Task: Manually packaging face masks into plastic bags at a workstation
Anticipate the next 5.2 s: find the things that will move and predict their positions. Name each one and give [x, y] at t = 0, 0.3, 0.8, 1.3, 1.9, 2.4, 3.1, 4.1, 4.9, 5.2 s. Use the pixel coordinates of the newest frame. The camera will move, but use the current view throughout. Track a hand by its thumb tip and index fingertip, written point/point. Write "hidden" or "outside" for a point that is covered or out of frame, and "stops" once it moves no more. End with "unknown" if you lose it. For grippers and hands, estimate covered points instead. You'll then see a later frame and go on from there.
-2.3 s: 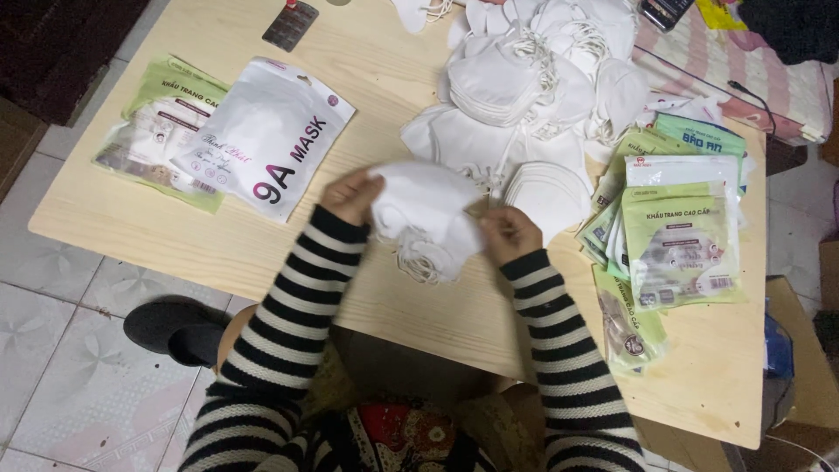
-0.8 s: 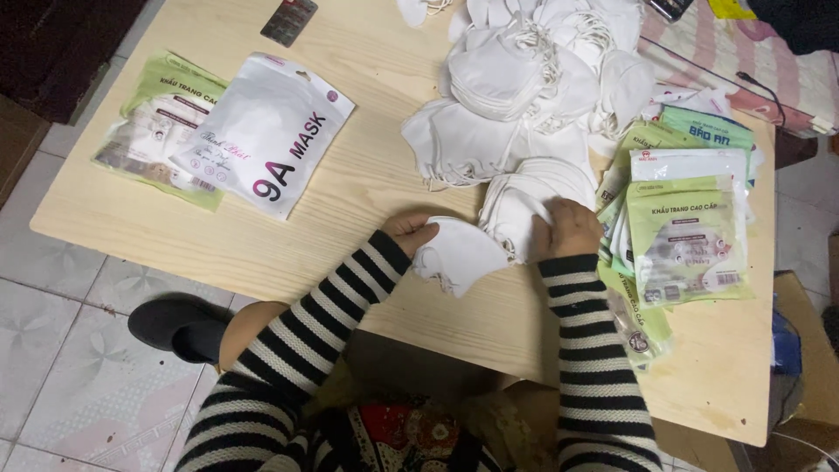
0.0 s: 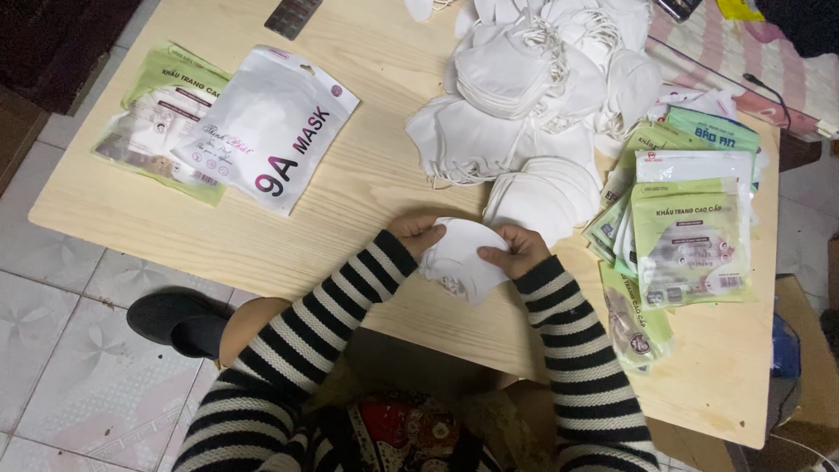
white face mask: [531, 210] [531, 210] [522, 211] [526, 213] [461, 256] [462, 255] [465, 256] [448, 253] hidden hidden
white face mask: hidden hidden hidden hidden [529, 205] [529, 205] [523, 210] [499, 257] [457, 259] [456, 257]
right hand: [478, 251]/[487, 246] [472, 253]/[481, 246] [528, 220]/[555, 190] [559, 204]/[563, 204] [479, 233]/[488, 228] [492, 220]/[497, 215] [528, 222]/[554, 185] [508, 231]/[512, 225] [475, 230]/[483, 228] [484, 221]/[491, 221]

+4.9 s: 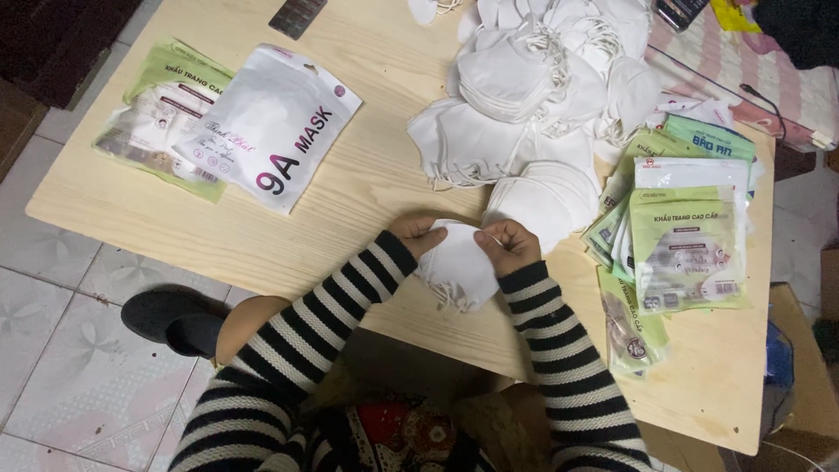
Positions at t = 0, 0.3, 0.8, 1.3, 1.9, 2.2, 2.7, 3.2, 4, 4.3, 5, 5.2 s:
white face mask: [531, 210] [531, 210] [524, 211] [525, 218] [464, 263] [463, 265] [464, 261] [463, 260] hidden hidden hidden hidden
white face mask: hidden hidden hidden hidden [531, 210] [531, 210] [521, 213] [531, 222] [458, 257] [462, 256] [471, 255] [471, 255]
left hand: [450, 230]/[453, 223] [448, 231]/[452, 219] [446, 231]/[449, 217] [444, 233]/[446, 219] [453, 234]/[456, 225] [450, 236]/[454, 224] [449, 230]/[456, 216] [446, 232]/[451, 216] [448, 224]/[450, 215] [448, 235]/[453, 205] [444, 240]/[459, 237] [443, 238]/[456, 234]
right hand: [477, 234]/[486, 232] [486, 224]/[493, 225] [520, 226]/[554, 195] [563, 208]/[565, 206] [478, 242]/[483, 239] [470, 243]/[475, 240] [528, 223]/[557, 198] [574, 204]/[582, 202] [484, 231]/[491, 238] [493, 226]/[499, 227] [536, 218]/[547, 210] [556, 211]/[559, 208]

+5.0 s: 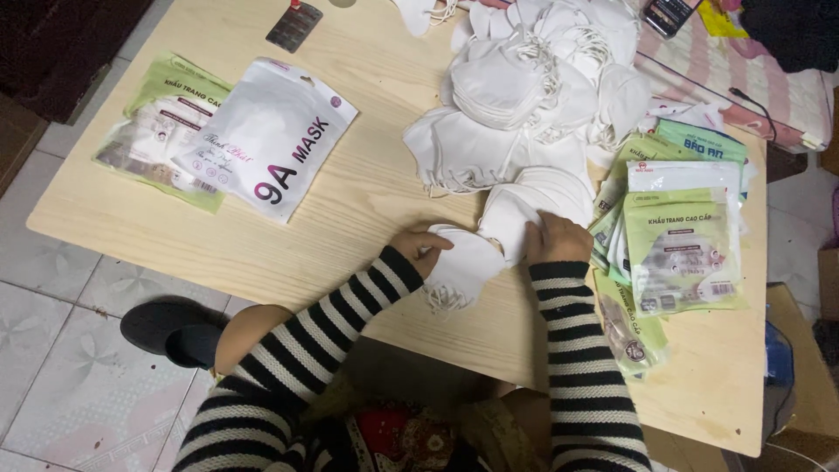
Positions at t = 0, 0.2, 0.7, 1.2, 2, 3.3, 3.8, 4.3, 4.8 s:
white face mask: [514, 220] [516, 220] [465, 264] [461, 264] [463, 262] hidden hidden hidden hidden
white face mask: hidden hidden [516, 215] [516, 215] [512, 220] [467, 259] [466, 258] [464, 258] hidden
white face mask: hidden hidden hidden hidden hidden [520, 212] [515, 215] [519, 217] [470, 257]
left hand: [439, 247]/[453, 244] [437, 245]/[450, 241] [448, 236]/[448, 238] [440, 238]/[442, 238] stops
right hand: [529, 223]/[540, 216] [547, 216]/[551, 213] [482, 254]/[487, 250] [513, 220]/[538, 202] [520, 231]/[541, 207] [485, 248]/[494, 245] [518, 225]/[548, 197] [550, 213]/[553, 212] [504, 236]/[507, 235]

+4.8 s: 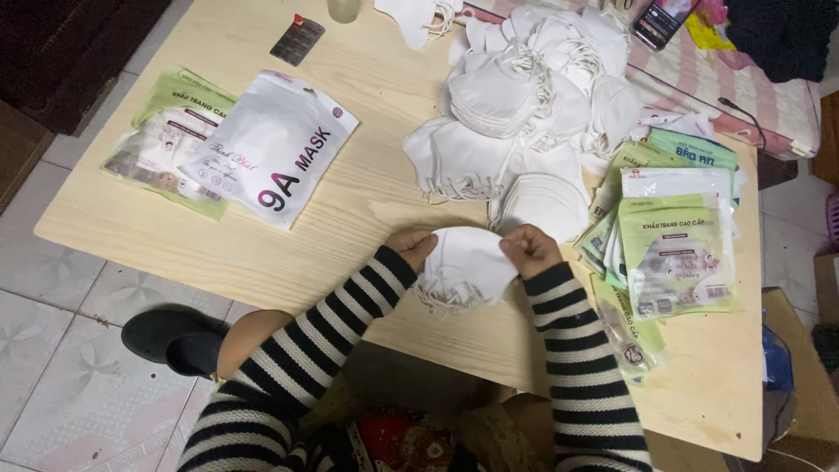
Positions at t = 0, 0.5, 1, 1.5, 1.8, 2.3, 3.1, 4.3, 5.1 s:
white face mask: [469, 262] [467, 266] [467, 266] [466, 265] [448, 263] hidden hidden hidden hidden
white face mask: [545, 211] [545, 211] [541, 220] [541, 222] [495, 256] [465, 266] [466, 266] hidden hidden
white face mask: hidden hidden hidden hidden [544, 208] [544, 208] [531, 221] [466, 266] [467, 267]
white face mask: hidden hidden hidden hidden hidden hidden hidden [542, 203] [529, 218]
right hand: [503, 241]/[505, 240] [535, 225]/[545, 215] [546, 234]/[577, 211] [581, 212]/[593, 211] [523, 236]/[527, 229] [489, 246]/[496, 242] [549, 227]/[565, 222] [501, 241]/[505, 231] [561, 221]/[569, 220]

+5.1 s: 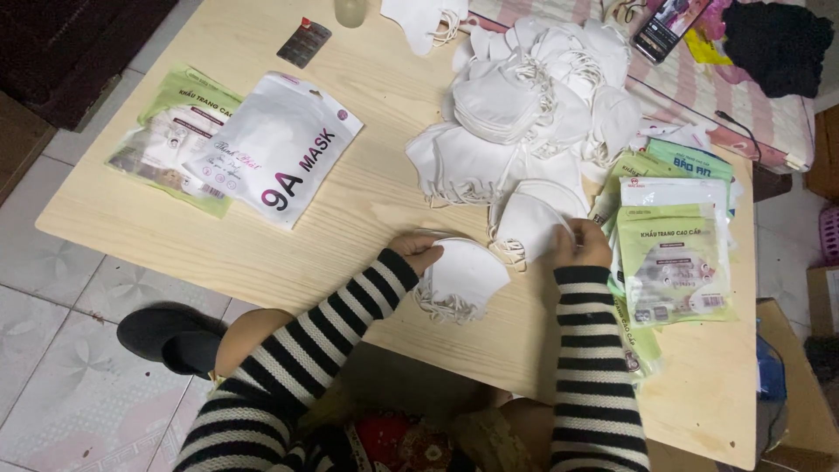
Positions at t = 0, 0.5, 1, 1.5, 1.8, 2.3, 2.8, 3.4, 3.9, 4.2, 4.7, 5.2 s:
white face mask: [530, 226] [483, 269] [469, 273] [467, 273] [466, 272] [466, 272] [467, 273] hidden hidden hidden hidden hidden
white face mask: hidden [545, 212] [545, 212] [536, 216] [530, 220] [518, 225] [530, 226] [470, 274] [471, 276] [469, 276] [468, 277] hidden
white face mask: hidden hidden hidden hidden hidden hidden hidden [541, 212] [541, 212] [539, 213] [520, 233] [494, 270]
right hand: [561, 229]/[569, 228] [512, 252]/[516, 250] [507, 241]/[512, 238] [540, 233]/[575, 208] [530, 231]/[549, 219] [523, 238]/[548, 209] [558, 222]/[563, 220] [490, 259]/[494, 258] [541, 232]/[567, 206] [539, 228]/[581, 208] [550, 228]/[554, 221] [517, 255]/[516, 246]

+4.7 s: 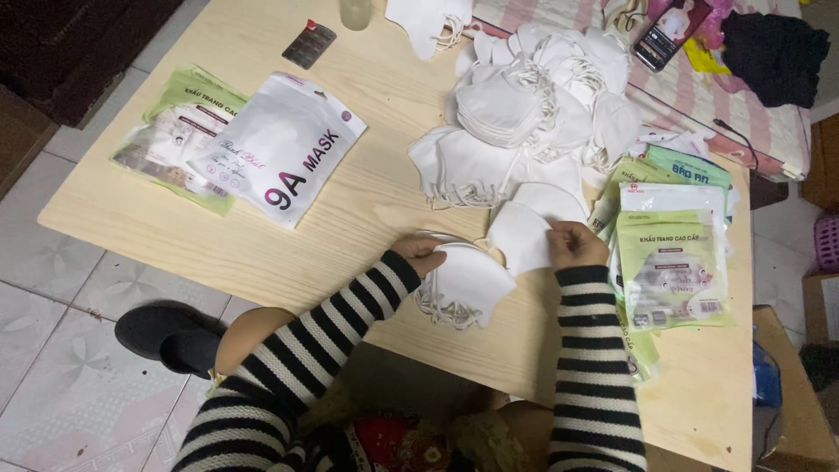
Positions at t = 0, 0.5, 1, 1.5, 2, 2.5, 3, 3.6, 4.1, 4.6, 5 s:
white face mask: [522, 236] [496, 273] [473, 279] [469, 279] [468, 278] [469, 278] [469, 278] [468, 278] [470, 277] hidden hidden
white face mask: hidden [544, 214] [544, 214] [540, 214] [534, 213] [525, 218] [522, 219] [519, 218] [528, 232] [469, 280] [472, 281]
right hand: [551, 232]/[556, 225] [518, 258]/[518, 249] [497, 257]/[501, 252] [541, 233]/[589, 211] [531, 233]/[577, 200] [524, 232]/[555, 199] [516, 232]/[551, 185] [510, 234]/[537, 187] [551, 214]/[558, 207] [481, 257]/[485, 254] [529, 223]/[541, 211]

